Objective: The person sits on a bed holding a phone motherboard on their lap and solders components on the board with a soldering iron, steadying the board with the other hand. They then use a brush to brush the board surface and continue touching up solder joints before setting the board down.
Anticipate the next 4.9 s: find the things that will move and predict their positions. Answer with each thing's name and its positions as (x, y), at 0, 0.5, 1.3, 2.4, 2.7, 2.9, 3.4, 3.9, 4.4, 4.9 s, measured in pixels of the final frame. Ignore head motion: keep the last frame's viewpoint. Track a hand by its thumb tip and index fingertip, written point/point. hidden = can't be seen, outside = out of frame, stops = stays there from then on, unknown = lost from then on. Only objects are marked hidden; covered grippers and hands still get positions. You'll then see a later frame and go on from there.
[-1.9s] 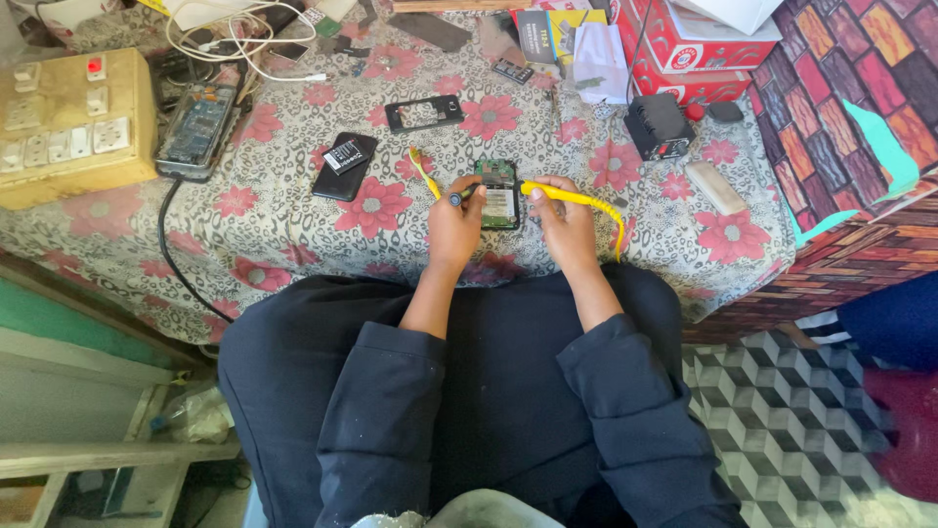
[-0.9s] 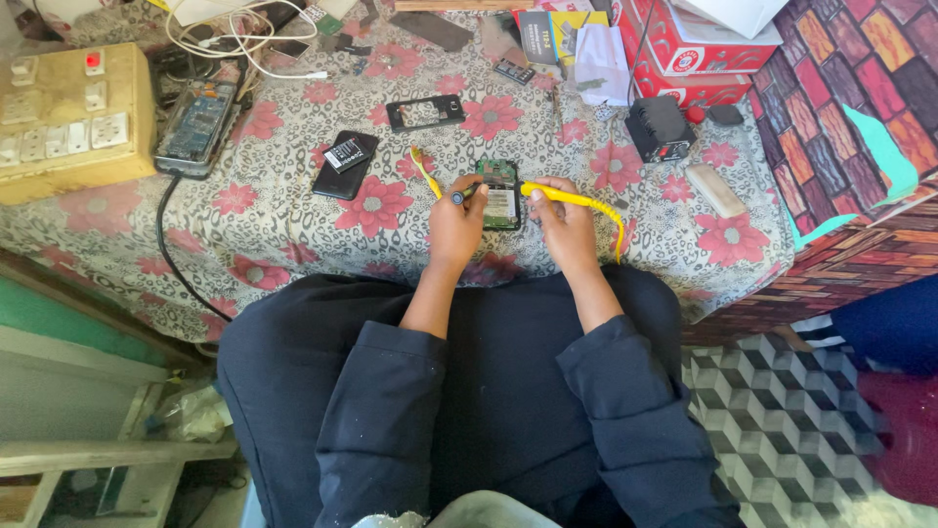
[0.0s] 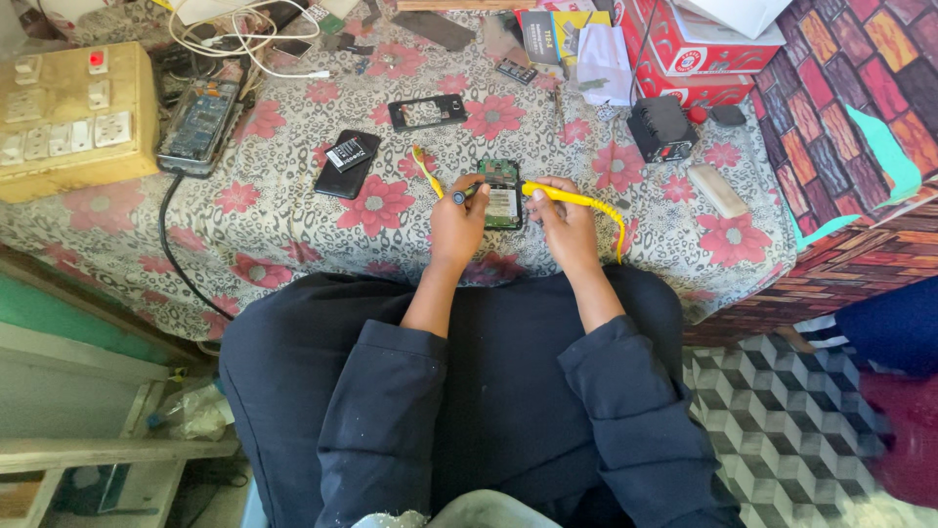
yellow soldering iron: (548, 192) (546, 194) (551, 190) (566, 189) (571, 190) (574, 186) (565, 187) (566, 187) (560, 189) (556, 190)
right hand: (537, 194)/(537, 186) (532, 196)/(533, 183) (538, 192)/(537, 181) (560, 185)/(557, 182) (563, 183)/(561, 180) (565, 182)/(563, 178) (556, 183)/(554, 178) (556, 184)/(553, 181) (549, 184)/(548, 180) (545, 187)/(544, 178)

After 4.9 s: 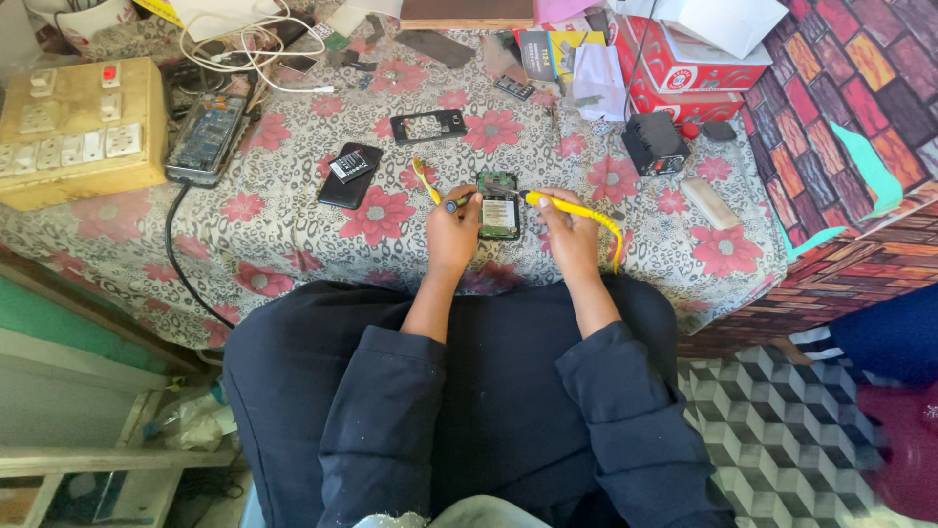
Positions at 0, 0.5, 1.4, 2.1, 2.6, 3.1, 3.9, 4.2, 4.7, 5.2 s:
yellow soldering iron: (553, 202) (549, 201) (554, 202) (563, 201) stops
right hand: (542, 199)/(541, 191) (537, 202)/(539, 186) (545, 200)/(545, 190) (555, 195)/(553, 191) (562, 191)/(559, 188) (571, 191)/(569, 190) (569, 192)/(565, 190) stops

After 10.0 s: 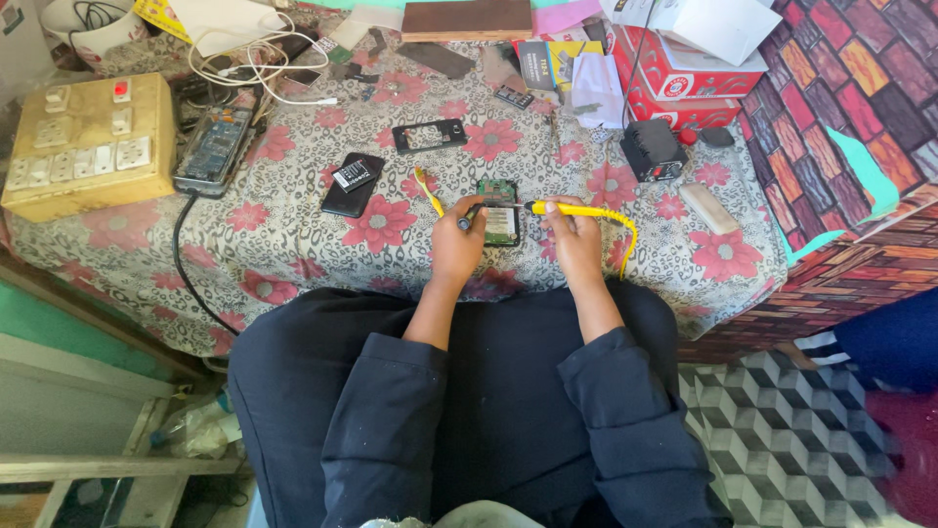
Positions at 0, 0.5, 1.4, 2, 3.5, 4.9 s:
right hand: (548, 203)/(545, 200) (549, 204)/(547, 201) (545, 208)/(542, 204) (543, 209)/(541, 205) (535, 216)/(535, 206) (528, 222)/(527, 215)

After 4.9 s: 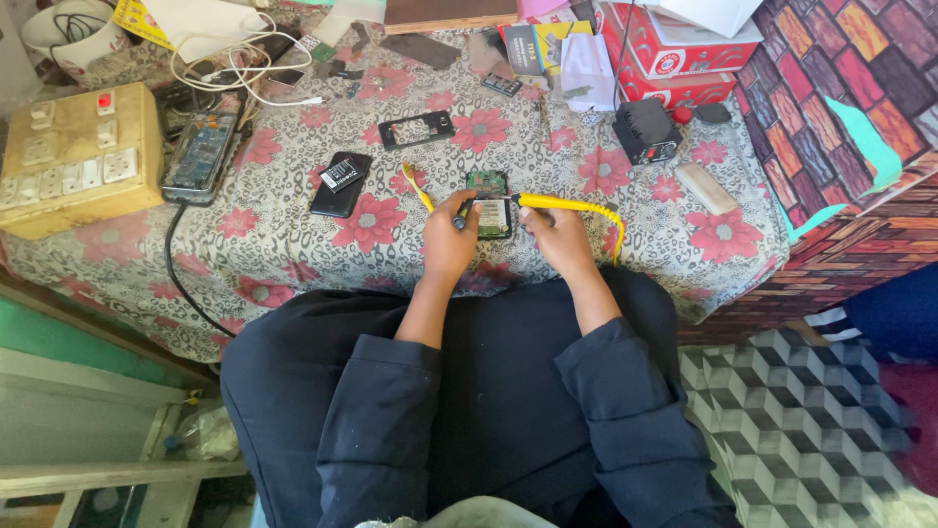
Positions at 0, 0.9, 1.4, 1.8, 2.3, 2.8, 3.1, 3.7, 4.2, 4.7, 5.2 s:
yellow soldering iron: (547, 201) (566, 192) (563, 196) stops
right hand: (524, 211)/(524, 204) (548, 192)/(545, 182) (545, 199)/(544, 187) (541, 197)/(540, 186) stops

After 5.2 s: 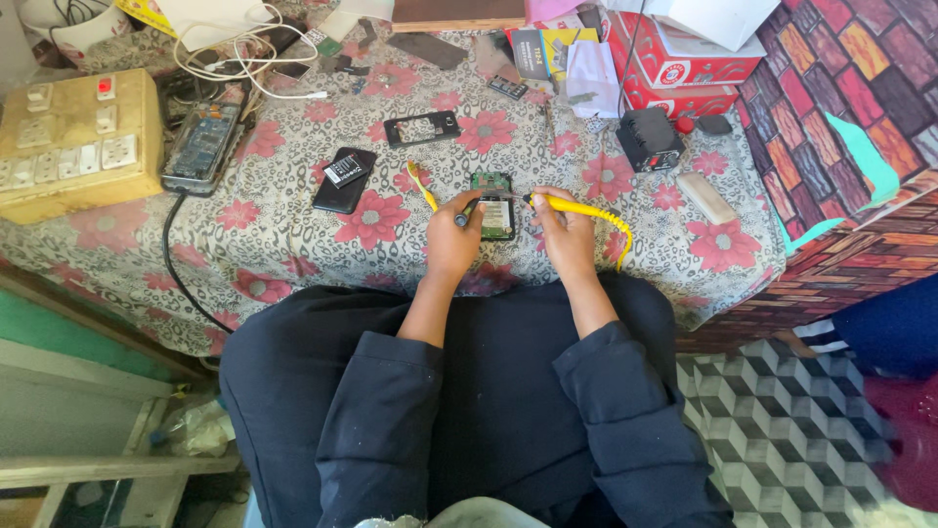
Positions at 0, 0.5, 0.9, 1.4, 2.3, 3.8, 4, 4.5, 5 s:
yellow soldering iron: (557, 202) (556, 203) (555, 203) (554, 203) (552, 205) (540, 210) (539, 210) (539, 210) (532, 224)
right hand: (537, 198)/(535, 190) (536, 198)/(535, 190) (536, 197)/(533, 190) (535, 198)/(533, 191) (532, 200)/(529, 193) (514, 218)/(513, 208) (515, 219)/(514, 212) (515, 218)/(513, 207) (505, 225)/(504, 203)

